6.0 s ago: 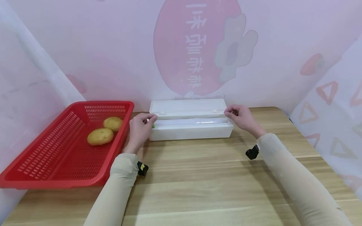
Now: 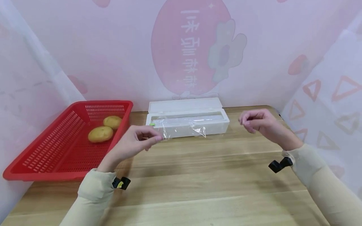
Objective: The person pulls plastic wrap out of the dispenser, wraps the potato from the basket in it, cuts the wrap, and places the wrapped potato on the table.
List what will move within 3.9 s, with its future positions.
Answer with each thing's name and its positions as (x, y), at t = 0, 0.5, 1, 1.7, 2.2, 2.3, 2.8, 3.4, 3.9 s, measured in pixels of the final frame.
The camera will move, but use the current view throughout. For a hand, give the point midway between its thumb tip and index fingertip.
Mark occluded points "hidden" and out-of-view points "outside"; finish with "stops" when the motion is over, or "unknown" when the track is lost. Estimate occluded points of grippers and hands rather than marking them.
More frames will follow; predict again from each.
clear plastic wrap sheet: (195, 126) (193, 146) (193, 147) (193, 148) (192, 151) stops
left hand: (155, 139) (153, 171) (151, 173) (150, 173) (149, 176) (148, 177) (148, 178) (150, 173) (157, 151)
right hand: (238, 124) (238, 152) (235, 159) (231, 166) (224, 169) (224, 171) stops

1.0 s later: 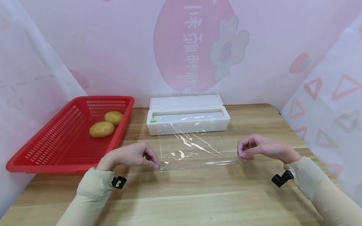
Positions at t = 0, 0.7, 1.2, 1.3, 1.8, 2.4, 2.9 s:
left hand: (152, 168) (151, 169) (150, 172) (149, 172) (149, 173) (151, 169) (158, 147)
right hand: (235, 156) (231, 163) (224, 165) (224, 167) stops

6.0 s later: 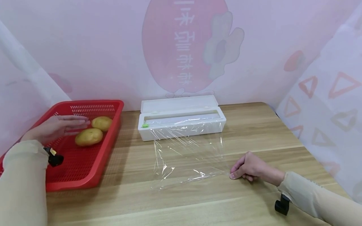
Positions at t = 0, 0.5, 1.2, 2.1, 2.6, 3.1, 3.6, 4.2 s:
yellow potato: (89, 137) (89, 137) (94, 137) (97, 137) (98, 136) (98, 136) (97, 136) (89, 120)
left hand: (79, 122) (77, 125) (86, 131) (88, 134) (90, 133) (91, 134) (89, 133) (79, 120)

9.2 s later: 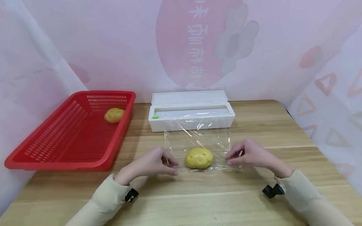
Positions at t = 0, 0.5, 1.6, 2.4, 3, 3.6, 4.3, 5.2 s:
clear plastic wrap sheet: (198, 144) (198, 144) (197, 143) (195, 140) (194, 141) (194, 141) (192, 138) (191, 136)
yellow potato: (199, 158) (199, 158) (199, 158) (199, 158) (197, 158) (198, 158) (197, 149) (195, 145)
left hand: (172, 169) (167, 174) (165, 163) (166, 158) (185, 161) (188, 157) (188, 149) (184, 142)
right hand: (219, 162) (217, 170) (220, 167) (215, 156) (215, 158) (216, 158) (213, 152) (195, 148)

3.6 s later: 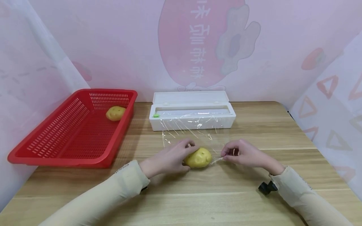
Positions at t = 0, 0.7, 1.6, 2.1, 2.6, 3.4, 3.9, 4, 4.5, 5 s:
clear plastic wrap sheet: (194, 141) (192, 137) (191, 136) (191, 135) (194, 132) stops
yellow potato: (197, 158) (197, 149) (195, 145) (193, 145) (194, 141) (193, 141) stops
left hand: (188, 157) (188, 149) (184, 142) (183, 140) (183, 135) (183, 142) stops
right hand: (215, 158) (213, 152) (195, 148) (192, 141) (192, 136) (192, 136) (191, 133) (191, 136) (187, 139) (187, 141)

